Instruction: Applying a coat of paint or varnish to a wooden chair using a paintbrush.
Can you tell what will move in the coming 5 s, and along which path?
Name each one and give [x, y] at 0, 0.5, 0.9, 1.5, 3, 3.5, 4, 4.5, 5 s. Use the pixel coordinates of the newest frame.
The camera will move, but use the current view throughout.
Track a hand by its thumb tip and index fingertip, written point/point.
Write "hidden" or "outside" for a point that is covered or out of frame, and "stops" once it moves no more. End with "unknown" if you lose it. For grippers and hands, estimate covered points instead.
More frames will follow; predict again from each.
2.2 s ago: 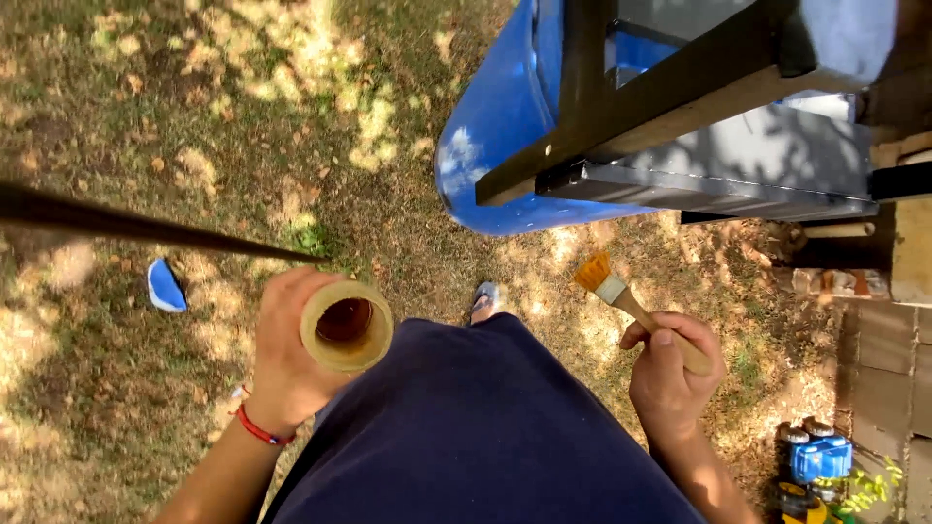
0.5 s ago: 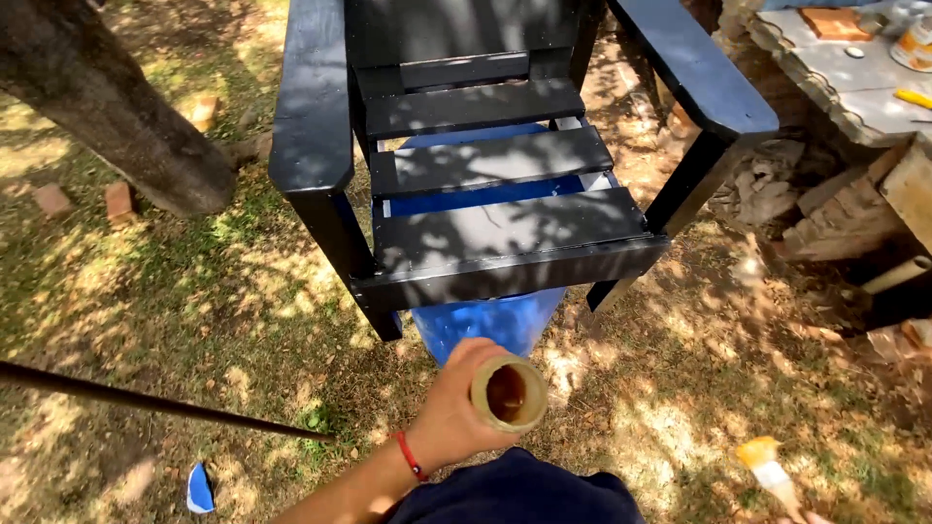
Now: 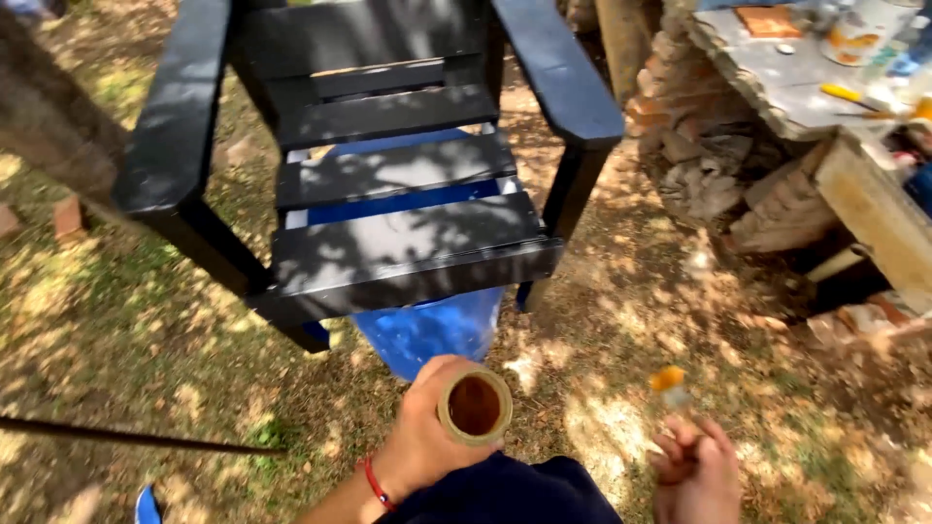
glass jar of varnish: [473, 403] [719, 426] [728, 327] [759, 251] [752, 121] [755, 122] [758, 125] [760, 133] [769, 129]
wooden-handled paintbrush: [680, 410] [644, 355] [678, 282] [717, 222] [704, 115] [708, 117] [710, 120] [719, 125] [732, 121]
left hand: [505, 448]/[490, 376] [726, 462]/[730, 397] [716, 335]/[730, 267] [646, 167]/[642, 116] [625, 80]/[579, 25] [612, 55]/[564, 11] [561, 29]/[560, 19] [550, 157]/[575, 177] [738, 114]/[727, 135]
right hand: [699, 434]/[706, 416] [687, 465]/[669, 441] [724, 359]/[706, 346] [751, 232]/[740, 231] [732, 112]/[719, 114] [737, 114]/[725, 118] [740, 117]/[730, 119] [749, 120]/[740, 123] [759, 117]/[743, 123]

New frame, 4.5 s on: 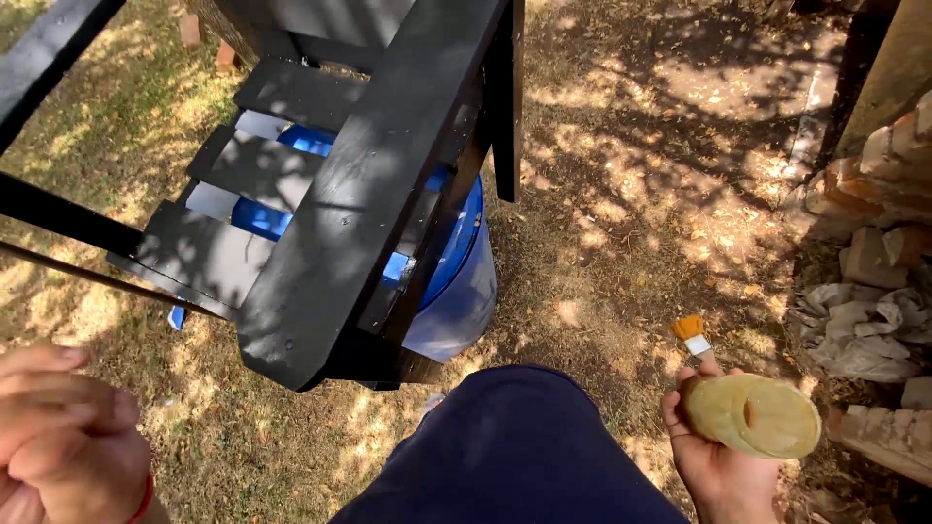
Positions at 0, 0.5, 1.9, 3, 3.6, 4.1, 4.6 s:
glass jar of varnish: [748, 413] [791, 409] [781, 374] [446, 486] outside outside outside
wooden-handled paintbrush: [703, 354] [745, 355] [738, 333] [576, 353] [332, 508] [215, 502] [156, 345]
left hand: [34, 395]/[92, 426] outside [440, 491]/[433, 465] [505, 523]/[451, 423] outside outside outside
right hand: [751, 382]/[733, 375] [795, 378]/[760, 370] [788, 344]/[746, 341] [629, 366]/[589, 358] outside/[346, 506] outside/[230, 505] [169, 374]/[175, 353]

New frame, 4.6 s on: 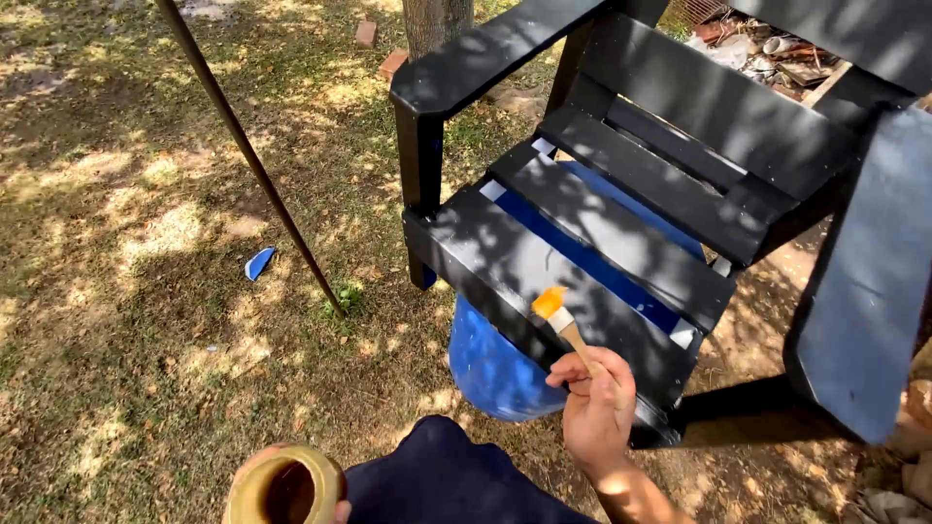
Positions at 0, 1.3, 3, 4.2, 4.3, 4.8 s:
glass jar of varnish: [285, 489] [411, 299] hidden [335, 31] [339, 21] [361, 15]
wooden-handled paintbrush: [575, 339] [457, 257] hidden [356, 57] [357, 45] [380, 37]
left hand: [350, 501]/[280, 449] [271, 94]/[329, 90] outside outside outside outside
right hand: [603, 375]/[584, 353] [356, 305]/[370, 305] unknown

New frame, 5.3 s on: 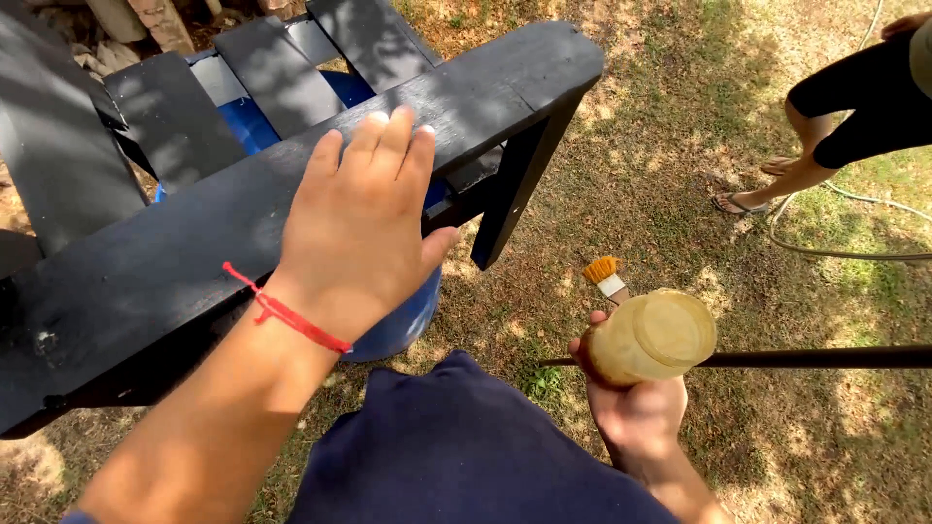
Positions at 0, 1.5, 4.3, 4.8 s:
glass jar of varnish: [650, 338] [686, 339] outside outside
wooden-handled paintbrush: [617, 293] [656, 302] hidden hidden
left hand: [453, 239]/[422, 136] [474, 219]/[452, 118] outside outside
right hand: [654, 334]/[638, 307] [688, 353]/[670, 319] unknown

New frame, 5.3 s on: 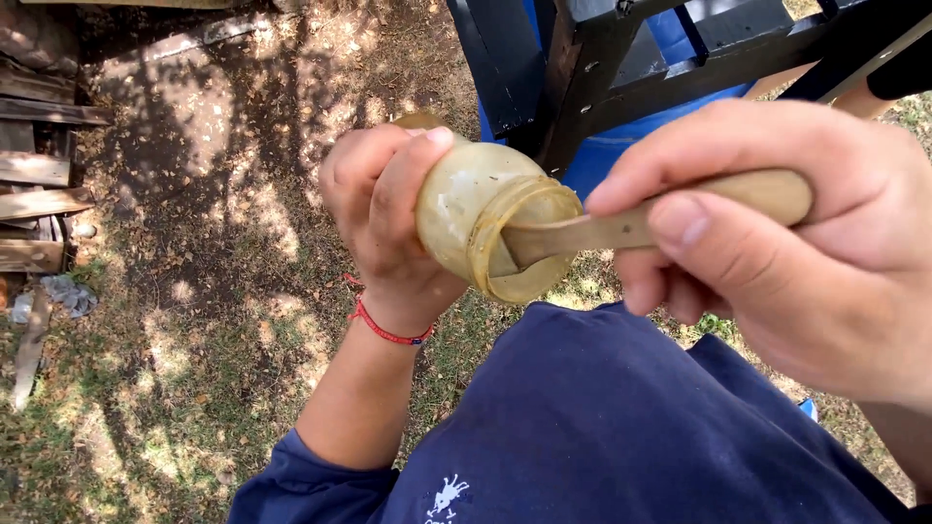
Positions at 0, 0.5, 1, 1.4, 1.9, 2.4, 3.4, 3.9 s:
glass jar of varnish: [484, 211] [528, 214] [537, 210] [536, 208] [549, 221] [533, 203] [483, 210] [523, 284]
wooden-handled paintbrush: hidden [631, 273] [649, 266] [684, 242] [685, 261] [742, 210] outside outside
left hand: [492, 195]/[435, 142] [515, 196]/[482, 148] [537, 206]/[496, 142] [540, 187]/[499, 137] [574, 230]/[515, 150] [558, 198]/[508, 139] [524, 196]/[444, 161] [555, 254]/[479, 249]

